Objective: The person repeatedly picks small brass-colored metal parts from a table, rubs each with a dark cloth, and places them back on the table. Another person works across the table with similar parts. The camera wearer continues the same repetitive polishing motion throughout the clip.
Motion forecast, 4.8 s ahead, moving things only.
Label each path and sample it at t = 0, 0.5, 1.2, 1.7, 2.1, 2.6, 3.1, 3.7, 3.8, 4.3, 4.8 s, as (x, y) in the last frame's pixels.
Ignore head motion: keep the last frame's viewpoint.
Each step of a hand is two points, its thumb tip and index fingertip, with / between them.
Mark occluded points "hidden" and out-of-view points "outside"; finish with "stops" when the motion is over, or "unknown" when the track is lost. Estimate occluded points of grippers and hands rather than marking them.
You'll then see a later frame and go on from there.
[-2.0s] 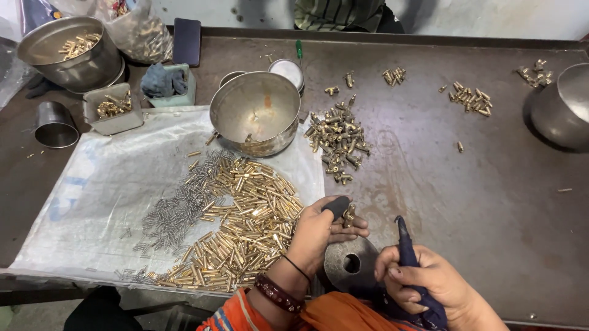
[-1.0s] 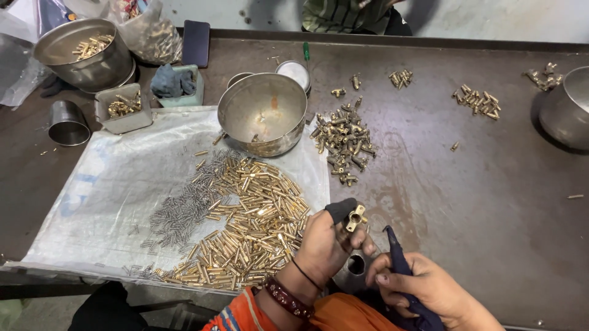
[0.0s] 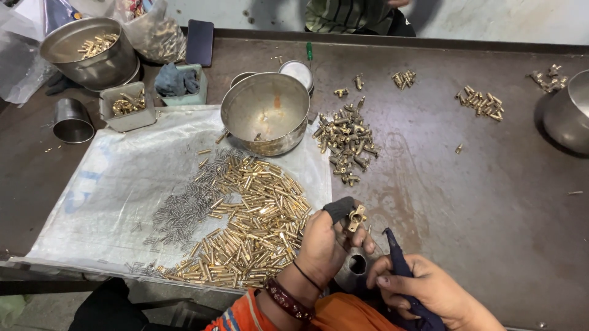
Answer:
dark blue cloth: (403, 274) (403, 272) (400, 268) (401, 264) (397, 266) (395, 264) (395, 260) (401, 229) (394, 221) (323, 261) (298, 271)
brass valve body: (356, 218) (354, 213) (355, 214) (354, 216) (347, 223) (381, 142) stops
left hand: (346, 202)/(359, 211) (341, 203)/(353, 208) (345, 201)/(355, 211) (344, 200)/(355, 206) (346, 203)/(350, 197) (362, 243)/(373, 234) (378, 267)/(390, 238) (300, 227)/(316, 222) (286, 225)/(300, 213) (312, 260)/(324, 235) (207, 265)/(215, 244)
right hand: (380, 283)/(374, 287) (380, 279)/(373, 283) (377, 273)/(370, 277) (376, 266)/(369, 269) (375, 272)/(370, 272) (380, 256)/(375, 257) (410, 225)/(384, 226) (574, 206)/(522, 193) (548, 208)/(500, 197) (380, 248)/(384, 236) (358, 269)/(363, 256)

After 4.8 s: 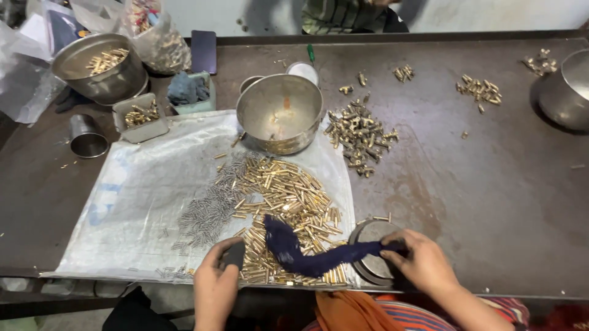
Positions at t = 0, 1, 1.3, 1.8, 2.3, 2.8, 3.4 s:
dark blue cloth: (324, 261) (324, 266) (327, 267) (324, 266) (346, 258) (380, 266) (396, 271)
left hand: (235, 262)/(241, 241) (214, 248)/(216, 231) (212, 246)/(214, 229) (203, 239)/(201, 229) (342, 253)/(337, 225) (387, 276)/(392, 254) (409, 300)/(404, 261)
right hand: (382, 253)/(386, 240) (389, 245)/(390, 232) (392, 248)/(389, 235) (388, 245)/(387, 228) (391, 243)/(386, 232) (397, 257)/(390, 239) (430, 234)/(426, 227)

